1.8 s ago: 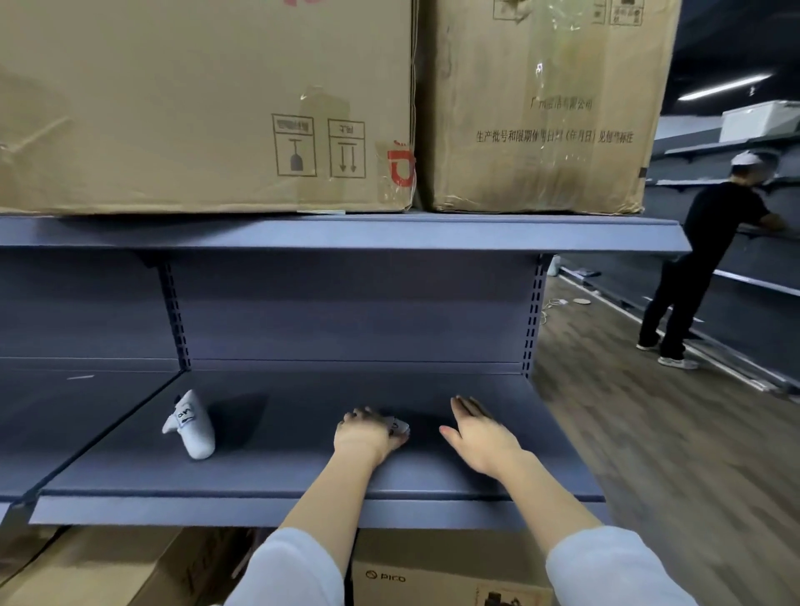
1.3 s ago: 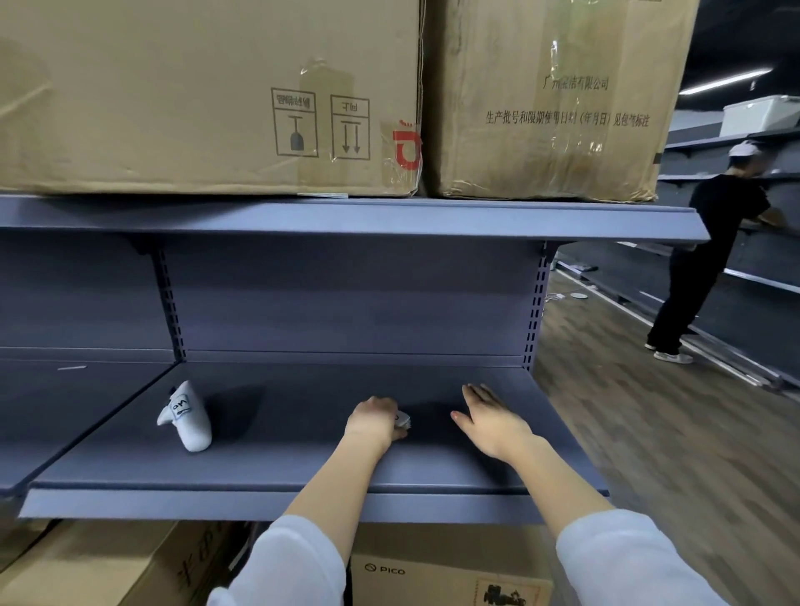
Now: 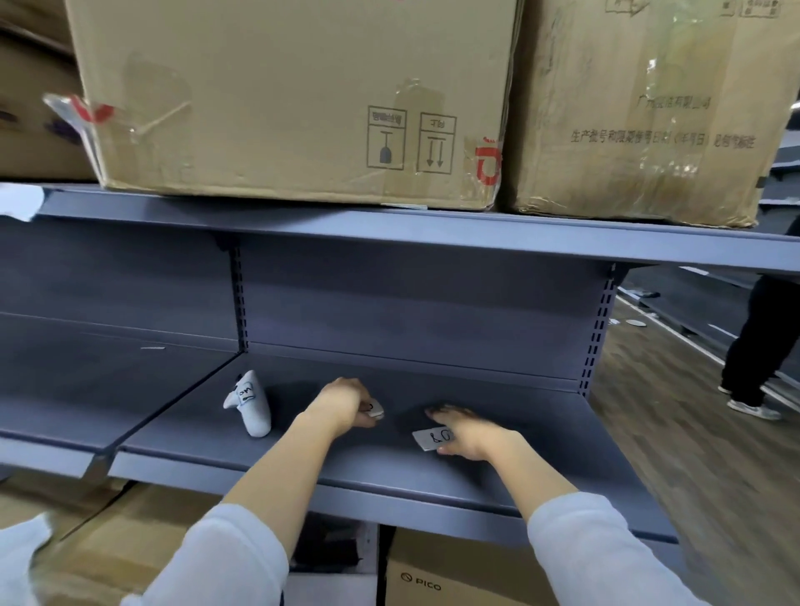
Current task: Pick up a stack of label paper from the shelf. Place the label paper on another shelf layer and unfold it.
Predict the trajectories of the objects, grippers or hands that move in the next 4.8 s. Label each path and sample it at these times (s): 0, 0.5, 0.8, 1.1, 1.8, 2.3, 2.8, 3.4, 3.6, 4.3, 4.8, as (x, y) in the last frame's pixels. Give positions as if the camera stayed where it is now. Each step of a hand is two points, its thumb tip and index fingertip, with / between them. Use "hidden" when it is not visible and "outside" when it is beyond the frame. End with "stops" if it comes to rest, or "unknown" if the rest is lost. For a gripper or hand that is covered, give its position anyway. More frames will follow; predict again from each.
white paper label 11: (374, 409) (357, 419) (341, 420) (196, 429) hidden hidden hidden hidden hidden hidden hidden
white paper label 08: (432, 437) (431, 438) (418, 427) (267, 425) hidden hidden hidden hidden hidden hidden hidden
left hand: (370, 415)/(360, 410) (354, 426)/(357, 408) (338, 428)/(339, 410) (191, 442)/(181, 429) unknown
right hand: (438, 444)/(428, 402) (437, 445)/(433, 438) (417, 438)/(420, 431) (272, 434)/(286, 434) unknown

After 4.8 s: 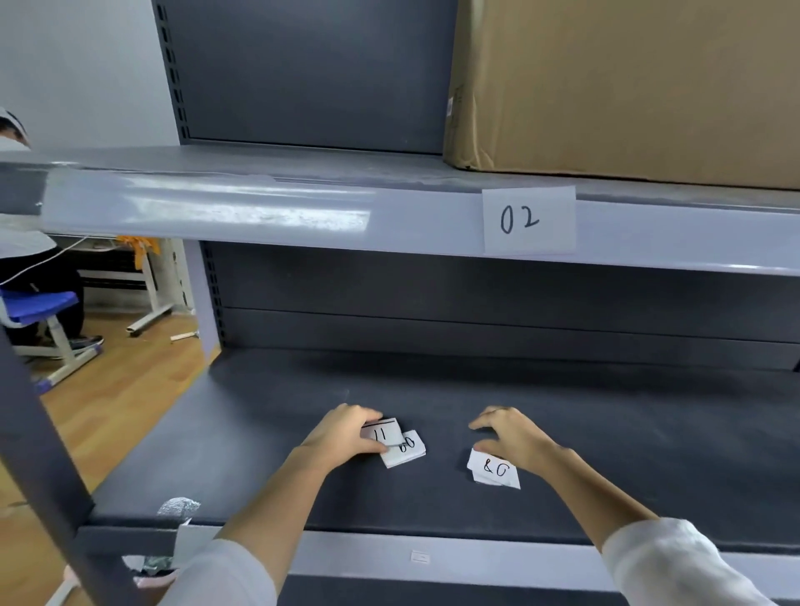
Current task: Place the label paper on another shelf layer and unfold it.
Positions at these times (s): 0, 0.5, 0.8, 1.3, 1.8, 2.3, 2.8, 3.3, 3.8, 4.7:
white paper label 11: (382, 434) (352, 436) (348, 438) (342, 442) stops
white paper label 09: (405, 449) (405, 449) (403, 446) (406, 443) (406, 432) (377, 407) (355, 410) stops
white paper label 05: hidden hidden hidden hidden (402, 452) (402, 452) (402, 452) (405, 446) (385, 428) (292, 459)
white paper label 08: (494, 469) (494, 469) (492, 468) (488, 467) (488, 452) (496, 430) (495, 432) (493, 438) stops
left hand: (380, 447)/(374, 430) (353, 446)/(349, 418) (400, 450)/(385, 419) (410, 452)/(398, 434) (409, 445)/(395, 435) (376, 414)/(368, 398) (362, 409)/(346, 392) (409, 458)/(391, 443) (390, 434)/(378, 419) (308, 462)/(294, 434)
right hand: (472, 441)/(467, 420) (472, 440)/(466, 420) (488, 462)/(486, 438) (483, 475)/(494, 471) (486, 463)/(495, 461) (494, 440)/(493, 443) (491, 439)/(489, 415) (487, 477)/(487, 454) (491, 483)/(508, 478) (482, 481)/(481, 451)

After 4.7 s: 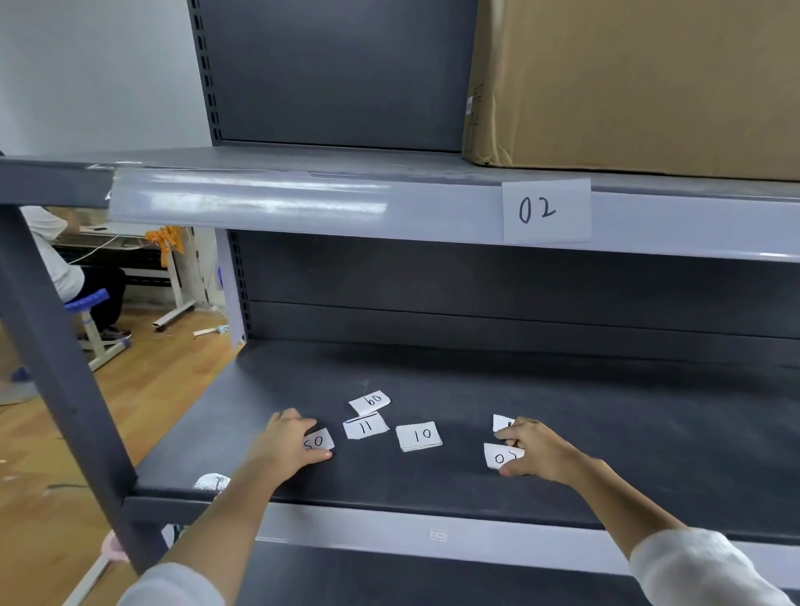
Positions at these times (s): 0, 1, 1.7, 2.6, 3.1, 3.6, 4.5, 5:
white paper label 01: (419, 436) (382, 437) (341, 453) stops
white paper label 06: hidden (417, 437) (419, 436) (413, 466) stops
left hand: (331, 446)/(317, 420) (382, 443)/(383, 410) (407, 444)/(403, 419) (403, 473)/(400, 435) (320, 450)/(317, 414) (311, 456)/(310, 435) (307, 455)/(304, 425) (279, 459)/(282, 431)
right hand: (498, 468)/(496, 439) (509, 465)/(501, 433) (517, 457)/(513, 425) (450, 450)/(447, 421) (472, 446)/(469, 420) (471, 442)/(470, 416) (403, 442)/(388, 418) (362, 467)/(344, 430)

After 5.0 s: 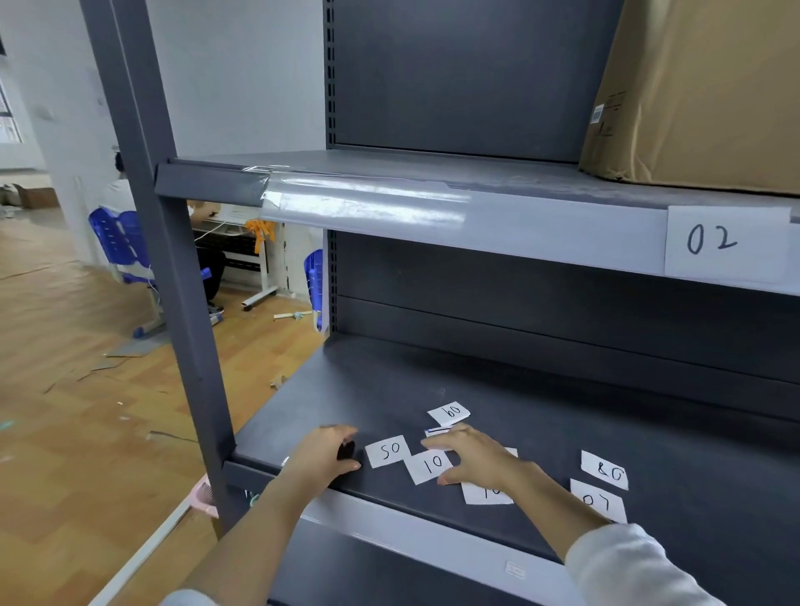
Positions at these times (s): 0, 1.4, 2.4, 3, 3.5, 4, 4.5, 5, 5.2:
white paper label 01: (428, 465) (435, 483) (439, 450) (545, 451) (410, 417) (449, 417) (533, 460) (573, 515) outside
white paper label 03: (510, 454) (510, 454) (510, 454) (510, 454) (510, 454) (503, 444) (553, 463) (594, 511) (609, 571)
left hand: (356, 454)/(359, 426) (421, 484)/(424, 452) (420, 452)/(420, 420) (516, 461)/(513, 433) (394, 435)/(389, 409) (430, 433)/(429, 410) (513, 473)/(521, 441) (540, 503)/(556, 465) (540, 549)/(559, 504)
right hand: (437, 478)/(420, 437) (447, 483)/(440, 440) (611, 507)/(599, 468) (645, 507)/(636, 466) (506, 465)/(501, 423) (511, 452)/(506, 410) (538, 475)/(538, 423) (565, 512)/(562, 469) (581, 572)/(576, 521)

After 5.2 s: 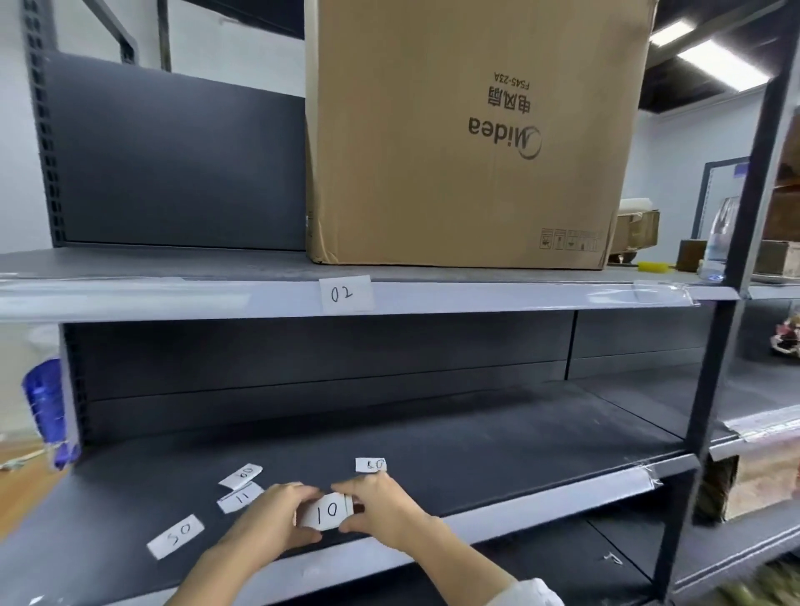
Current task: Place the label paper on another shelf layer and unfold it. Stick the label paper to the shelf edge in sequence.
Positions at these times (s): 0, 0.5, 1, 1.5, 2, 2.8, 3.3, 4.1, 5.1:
white paper label 01: (325, 511) (269, 542) (165, 368) (199, 245) (218, 275) (213, 242) (226, 232) (185, 262) (185, 302)
white paper label 03: (349, 506) (296, 565) (133, 375) (180, 235) (193, 266) (180, 263) (180, 263) hidden (189, 269)
left hand: (321, 532)/(331, 494) (249, 585)/(254, 543) (128, 402)/(150, 342) (179, 260)/(188, 242) (197, 274)/(208, 273) (187, 247)/(190, 224) (162, 267)/(179, 261) (109, 284)/(140, 293) (123, 290)/(141, 283)
right hand: (341, 524)/(336, 494) (289, 572)/(282, 527) (154, 395)/(155, 343) (198, 251)/(192, 240) (213, 271)/(211, 270) (220, 218)/(223, 225) (216, 219)/(218, 234) (175, 247)/(144, 249) (197, 268)/(193, 254)

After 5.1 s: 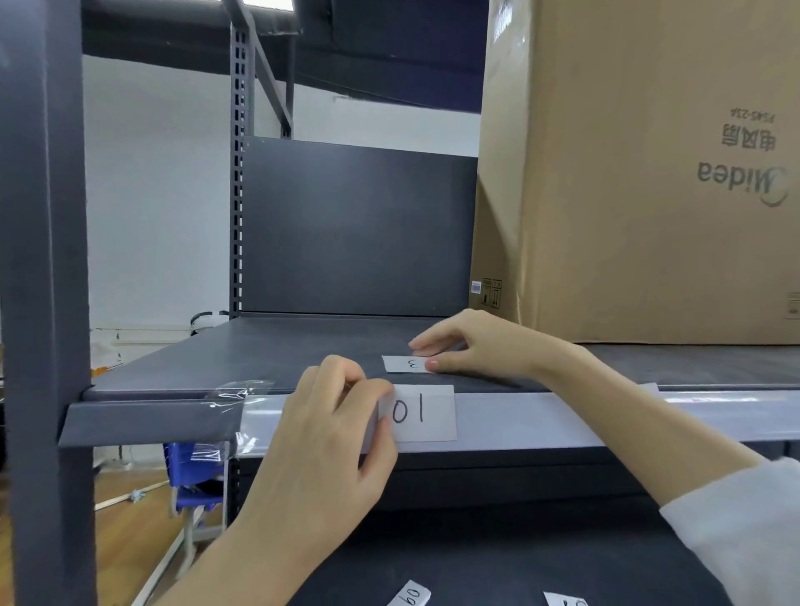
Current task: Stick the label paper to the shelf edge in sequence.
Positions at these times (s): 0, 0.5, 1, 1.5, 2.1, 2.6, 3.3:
white paper label 03: (408, 364) (561, 286) outside outside outside outside outside
left hand: (379, 411)/(380, 392) (449, 421)/(458, 379) outside/(792, 502) outside/(798, 431) outside outside outside/(798, 382)
right hand: (420, 363)/(404, 342) (574, 289)/(573, 265) outside outside outside outside outside

